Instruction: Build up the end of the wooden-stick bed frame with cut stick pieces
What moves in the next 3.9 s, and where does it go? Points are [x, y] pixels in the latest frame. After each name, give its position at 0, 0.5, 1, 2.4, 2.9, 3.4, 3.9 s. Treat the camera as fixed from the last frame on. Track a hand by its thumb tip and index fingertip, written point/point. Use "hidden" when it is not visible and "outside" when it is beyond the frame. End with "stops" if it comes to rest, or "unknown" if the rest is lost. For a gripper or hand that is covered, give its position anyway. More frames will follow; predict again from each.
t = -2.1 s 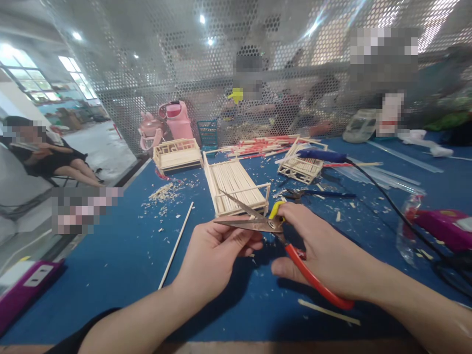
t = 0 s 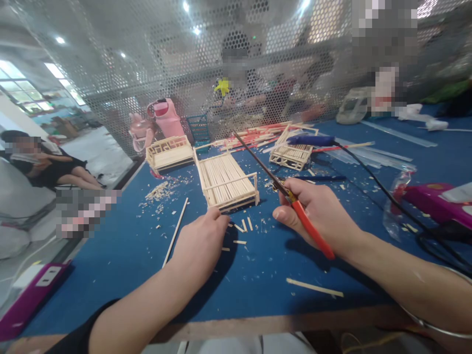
scissors with red and yellow handles: [285, 191] [277, 199] [256, 213] [261, 222] [265, 211] [273, 186] [266, 204]
short cut wooden stick piece: hidden [225, 209] hidden [241, 221] [238, 214] [251, 223] [240, 216]
left hand: [216, 228]/[226, 227] [225, 211]/[229, 218] [245, 214]/[241, 232] [240, 227]/[251, 237] [247, 217]/[245, 225] [249, 221]/[248, 228] [243, 220]/[246, 226]
right hand: [262, 212]/[288, 211] [257, 218]/[282, 216] [252, 245]/[259, 223] [252, 269]/[262, 226] [248, 232]/[273, 228] [250, 225]/[263, 220] [250, 231]/[263, 221]

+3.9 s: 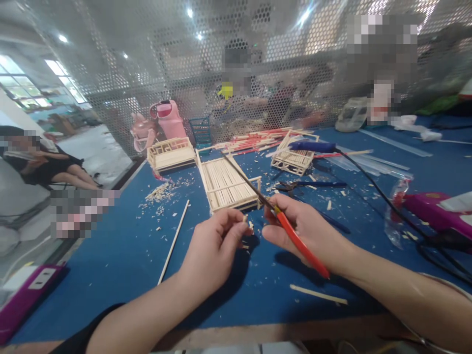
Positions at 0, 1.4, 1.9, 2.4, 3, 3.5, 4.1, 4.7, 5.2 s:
scissors with red and yellow handles: [271, 207] [264, 219] [264, 220] [261, 223] [261, 215] [283, 191] [280, 196] [278, 200] [275, 208]
short cut wooden stick piece: [245, 230] [245, 230] [245, 230] [245, 230] [245, 230] [245, 230] [245, 213] [264, 231] [261, 229]
left hand: [247, 223]/[250, 230] [243, 229]/[250, 220] [244, 231]/[251, 222] [249, 229]/[260, 227] [245, 219]/[254, 222] [239, 232]/[238, 228] [250, 216]/[253, 211] [265, 233]/[264, 237] [253, 229]/[262, 233]
right hand: [256, 234]/[268, 224] [261, 267]/[264, 219] [261, 269]/[261, 219] [258, 241]/[279, 236] [257, 245]/[268, 224] [268, 208]/[290, 213] [265, 214]/[284, 216] [267, 232]/[271, 229] [259, 232]/[268, 227]

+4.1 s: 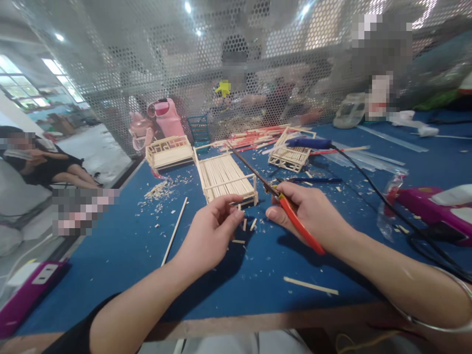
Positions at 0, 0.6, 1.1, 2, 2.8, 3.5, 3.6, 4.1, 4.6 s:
scissors with red and yellow handles: [274, 192] [271, 195] [268, 203] [258, 208] [259, 210] [259, 210] [259, 210] [260, 212] [261, 208]
short cut wooden stick piece: [240, 208] [258, 225] [256, 223] hidden hidden hidden hidden hidden [238, 206]
left hand: [245, 212]/[248, 207] [260, 227]/[259, 231] [248, 224]/[257, 228] [238, 209]/[237, 208] [244, 208]/[240, 210] [239, 209]/[240, 208] [239, 210]/[241, 208] [238, 211]/[243, 211] [242, 210]/[244, 203]
right hand: [260, 210]/[278, 211] [260, 227]/[265, 224] [253, 226]/[262, 222] [251, 246]/[256, 209] [252, 252]/[249, 211] [247, 251]/[257, 214] [248, 253]/[259, 214] [247, 252]/[264, 218] [246, 229]/[275, 224]

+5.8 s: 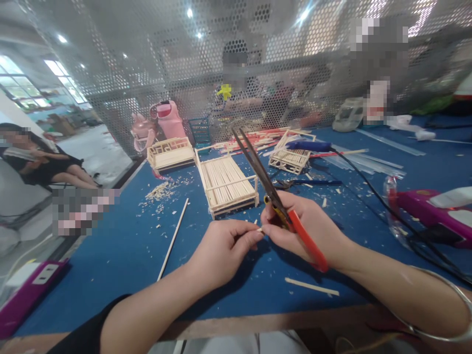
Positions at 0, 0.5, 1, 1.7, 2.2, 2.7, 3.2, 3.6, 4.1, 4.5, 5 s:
scissors with red and yellow handles: [276, 199] [259, 212] [258, 212] [273, 201] [259, 213] [260, 214] [261, 217] [290, 185] [303, 174] [299, 178] [279, 195]
short cut wooden stick piece: [260, 230] [230, 207] [234, 211] [241, 218] hidden hidden hidden [229, 224] [229, 230] hidden hidden
left hand: [261, 230]/[266, 243] [239, 206]/[245, 214] [249, 212]/[249, 222] [247, 216]/[253, 223] [240, 213]/[250, 221] [240, 216]/[249, 226] [237, 219]/[249, 231] [234, 227]/[232, 234] [227, 216]/[235, 215] [243, 225]/[245, 231] [245, 215]/[249, 222]
right hand: [263, 227]/[268, 224] [249, 242]/[254, 221] [250, 250]/[252, 211] [260, 234]/[256, 207] [249, 260]/[253, 209] [252, 262]/[249, 208] [250, 247]/[275, 229] [270, 205]/[288, 206] [290, 194]/[298, 199] [287, 196]/[294, 201] [265, 212]/[284, 212]

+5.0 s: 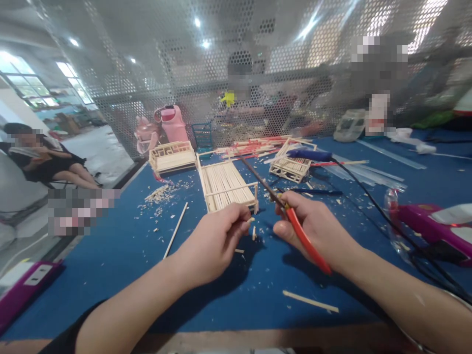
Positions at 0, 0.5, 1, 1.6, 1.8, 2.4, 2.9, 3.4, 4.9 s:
scissors with red and yellow handles: [280, 203] [262, 212] [263, 215] [263, 220] [263, 218] [263, 220] [288, 195] [291, 188] [260, 215]
short cut wooden stick piece: hidden hidden hidden hidden hidden hidden [241, 211] [256, 225] hidden
left hand: [245, 222]/[249, 229] [240, 210]/[249, 214] [239, 218]/[250, 217] [230, 223]/[248, 229] [236, 222]/[253, 222] [234, 222]/[255, 226] [245, 215]/[247, 213] [258, 227]/[262, 227] [244, 220]/[243, 217]
right hand: [265, 220]/[285, 220] [256, 240]/[258, 217] [257, 247]/[263, 220] [257, 246]/[271, 232] [256, 244]/[272, 231] [259, 244]/[269, 233] [278, 219]/[281, 220] [262, 223]/[269, 224] [249, 253]/[259, 213]

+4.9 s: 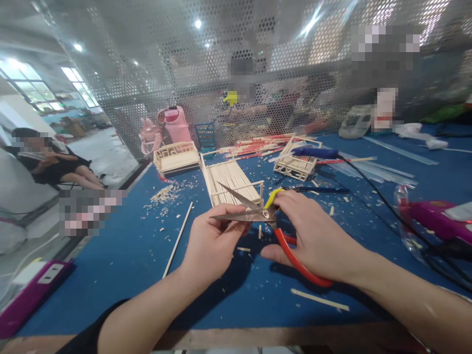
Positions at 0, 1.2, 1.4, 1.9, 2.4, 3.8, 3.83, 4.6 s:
scissors with red and yellow handles: [266, 214] [272, 217] [302, 184] [306, 184] [291, 195] [271, 213] stops
short cut wooden stick piece: [260, 232] [260, 232] [260, 232] [260, 226] [260, 220] hidden hidden [251, 207]
left hand: [250, 220]/[249, 216] [248, 218]/[252, 222] [245, 231]/[246, 227] [266, 232]/[260, 238] [260, 227]/[262, 219] [250, 215]/[258, 211] stops
right hand: [255, 252]/[265, 212] [257, 233]/[282, 230] [280, 199]/[300, 210] [287, 197]/[305, 206] [271, 211]/[291, 215] [260, 250]/[269, 214] [260, 250]/[268, 214] [270, 225]/[282, 230]

